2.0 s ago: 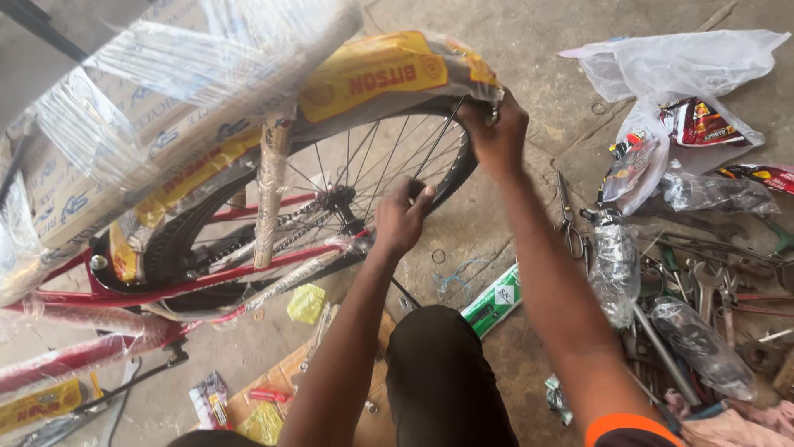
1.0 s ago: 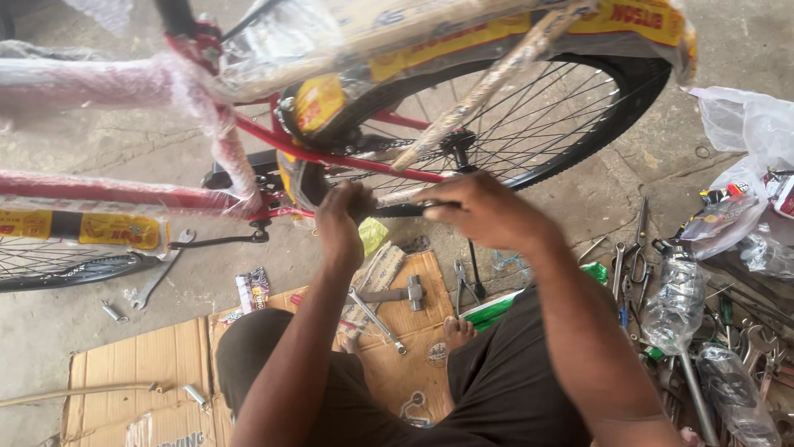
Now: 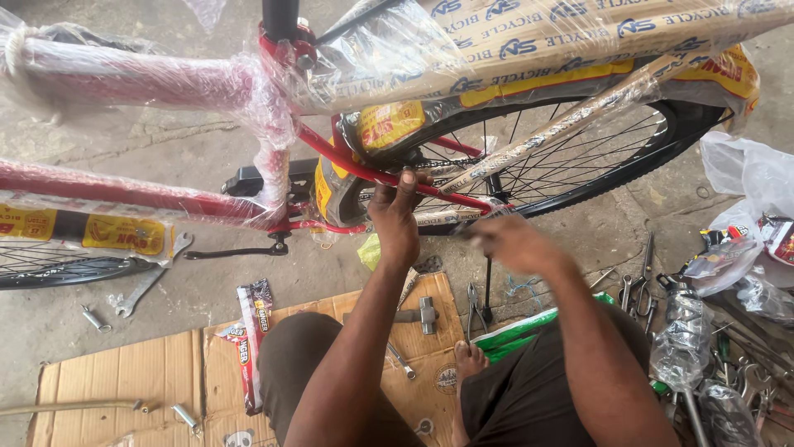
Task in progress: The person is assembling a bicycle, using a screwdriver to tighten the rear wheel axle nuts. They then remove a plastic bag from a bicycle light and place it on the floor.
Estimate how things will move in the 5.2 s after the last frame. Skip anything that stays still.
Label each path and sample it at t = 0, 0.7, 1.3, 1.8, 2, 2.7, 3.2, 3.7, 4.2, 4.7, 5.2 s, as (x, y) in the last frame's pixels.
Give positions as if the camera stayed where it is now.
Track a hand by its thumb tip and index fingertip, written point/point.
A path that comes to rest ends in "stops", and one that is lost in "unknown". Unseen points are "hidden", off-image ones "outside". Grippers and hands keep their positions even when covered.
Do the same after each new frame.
small silver spanner: (469, 233) (635, 180) (532, 194) (658, 179) (647, 179) (540, 196) (535, 199) (531, 200) (528, 202) (524, 203) (479, 246)
black spoked bicycle wheel: (491, 164) (498, 169) (487, 171) (498, 173) (499, 171) (504, 185) (500, 197) stops
left hand: (405, 174)/(412, 175) (406, 186)/(415, 187) (397, 198)/(410, 199) (402, 201)/(418, 203) (401, 201)/(418, 202) (402, 201)/(416, 201) (403, 201)/(411, 198) (404, 201)/(410, 199) (399, 201)/(416, 202) (400, 198)/(418, 203) (380, 218)/(400, 208)
right hand: (480, 244)/(472, 247) (634, 155)/(661, 139) (518, 198)/(512, 156) (644, 169)/(679, 145) (636, 160)/(669, 137) (497, 211)/(490, 177) (494, 212)/(489, 177) (491, 212)/(485, 182) (493, 215)/(485, 179) (492, 217)/(484, 179) (480, 262)/(489, 259)

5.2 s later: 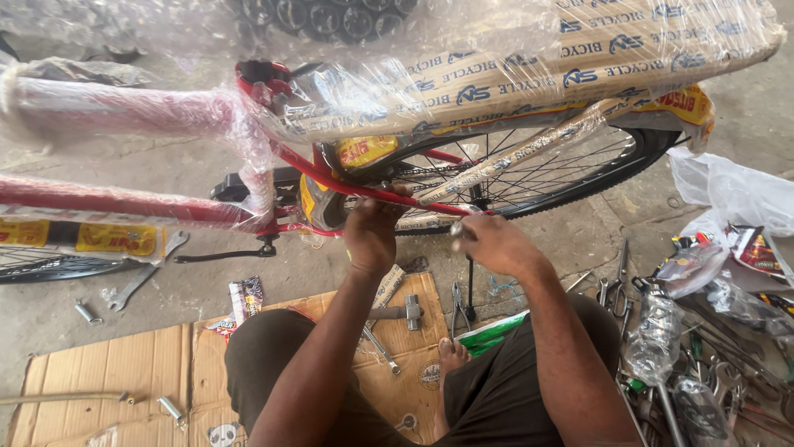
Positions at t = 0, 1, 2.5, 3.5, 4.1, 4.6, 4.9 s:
small silver spanner: (458, 232) (405, 195) (473, 195) (433, 205) (462, 215) (606, 251) (651, 298)
left hand: (367, 199)/(385, 191) (365, 178)/(382, 163) (395, 205)/(404, 207) (435, 212)/(439, 209) (458, 229)/(464, 230) (604, 296)/(611, 289) (660, 352)/(659, 332)
right hand: (458, 246)/(468, 245) (415, 190)/(420, 190) (461, 193)/(456, 192) (417, 205)/(406, 197) (454, 220)/(443, 207) (596, 251)/(595, 236) (642, 295)/(644, 281)

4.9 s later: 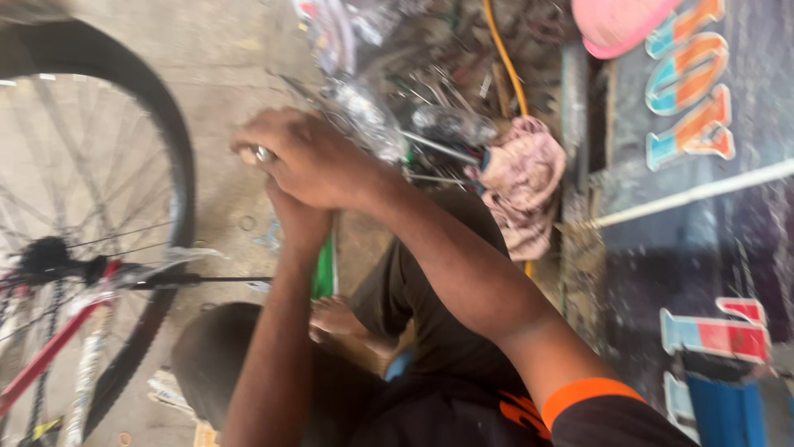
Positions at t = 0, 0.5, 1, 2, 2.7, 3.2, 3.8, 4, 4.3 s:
small silver spanner: (262, 154) (240, 168) (255, 170) (316, 139) (335, 118) (319, 136) (297, 146) (296, 141) (283, 126)
left hand: (334, 165)/(316, 153) (302, 155)/(278, 138) (316, 161)/(315, 147) (344, 156)/(345, 155) (316, 135)/(317, 132) (305, 128)/(307, 129) (290, 134)/(302, 139) (291, 133)/(307, 139) (303, 138)/(316, 149)
right hand: (253, 162)/(237, 151) (240, 166)/(223, 166) (272, 164)/(253, 155) (327, 147)/(312, 123) (364, 94)/(370, 96) (345, 160)/(339, 139) (315, 182)/(328, 169) (312, 170)/(323, 160) (315, 150)/(298, 133)

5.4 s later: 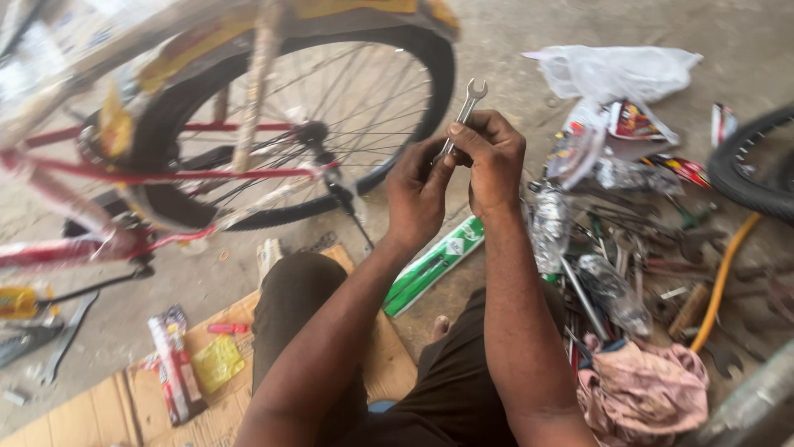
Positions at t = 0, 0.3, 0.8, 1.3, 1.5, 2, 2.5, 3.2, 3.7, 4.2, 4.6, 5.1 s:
small silver spanner: (460, 120) (525, 157) (604, 232) hidden hidden hidden hidden hidden hidden hidden hidden hidden
clear water bottle with black cage: (548, 223) (548, 223) (548, 223) (548, 223) (548, 223) (548, 223) (554, 208) (507, 121) (427, 150) (403, 162) (368, 181) (335, 190)
small clear plastic bag: (548, 237) (548, 237) (548, 237) (548, 237) (547, 243) (485, 281) (475, 288) stops
left hand: (452, 155)/(448, 136) (504, 187)/(509, 172) (571, 208)/(569, 206) (578, 201)/(575, 200) (523, 170)/(525, 176) (514, 175)/(516, 183) (502, 205)/(502, 210) (463, 166)/(441, 151) (422, 177)/(427, 163) (408, 206)/(411, 184) (371, 197)/(388, 192) (341, 182)/(344, 167)
right hand: (457, 125)/(461, 126) (543, 131)/(549, 121) (626, 236)/(628, 229) (576, 231)/(606, 228) (542, 272)/(555, 274) (474, 305)/(486, 304) (522, 216)/(568, 219) (489, 173)/(520, 133) (468, 181)/(468, 157) (430, 156)/(423, 136) (386, 147)/(369, 123) (349, 134)/(357, 114)

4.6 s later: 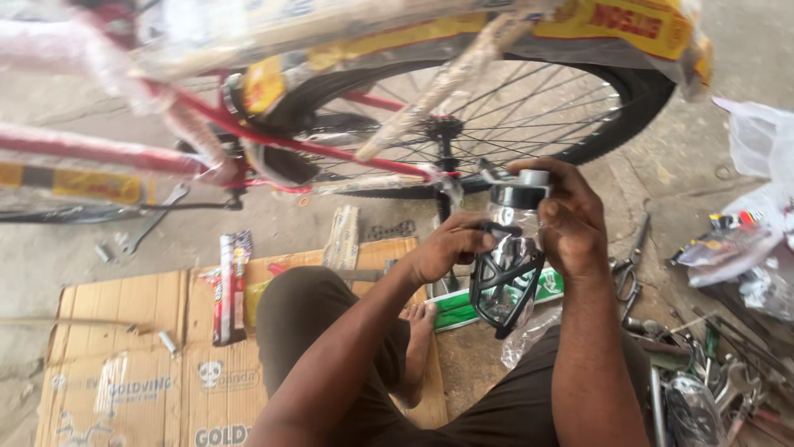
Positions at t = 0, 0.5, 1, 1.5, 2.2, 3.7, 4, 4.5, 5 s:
clear water bottle with black cage: (511, 246) (456, 243) (362, 218) (309, 218) (282, 239) (296, 256) (303, 258) (329, 257) (386, 219)
left hand: (491, 239)/(508, 234) (471, 221)/(474, 192) (372, 191)/(385, 174) (326, 185)/(350, 186) (327, 236)/(335, 198) (355, 238)/(363, 218) (356, 236)/(367, 218) (394, 272)/(380, 226) (422, 262)/(403, 197)
right hand: (547, 210)/(532, 163) (508, 176)/(524, 149) (394, 182)/(394, 156) (338, 188)/(343, 150) (339, 225)/(339, 179) (323, 211)/(328, 172) (329, 204)/(336, 176) (374, 169)/(373, 150) (450, 187)/(450, 191)

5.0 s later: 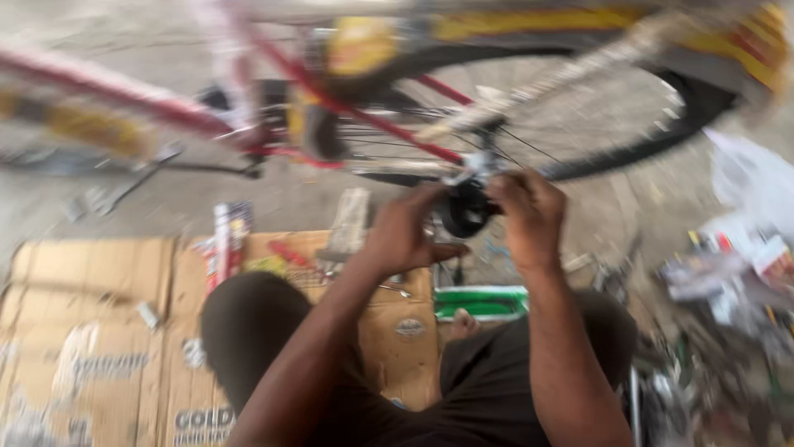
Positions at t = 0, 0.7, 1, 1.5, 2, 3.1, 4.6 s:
clear water bottle with black cage: (462, 209) (457, 200) (462, 206) (442, 189) (441, 207) (335, 153) (414, 190)
left hand: (465, 255)/(451, 188) (446, 244)/(432, 184) (421, 192)/(394, 153) (474, 244)/(445, 172) (461, 247)/(438, 169) (345, 187)/(340, 161) (401, 211)/(420, 183)
right hand: (503, 183)/(498, 187) (439, 202)/(455, 197) (517, 193)/(506, 189) (489, 208)/(461, 198) (457, 205)/(432, 198) (475, 215)/(461, 195) (508, 203)/(471, 192)

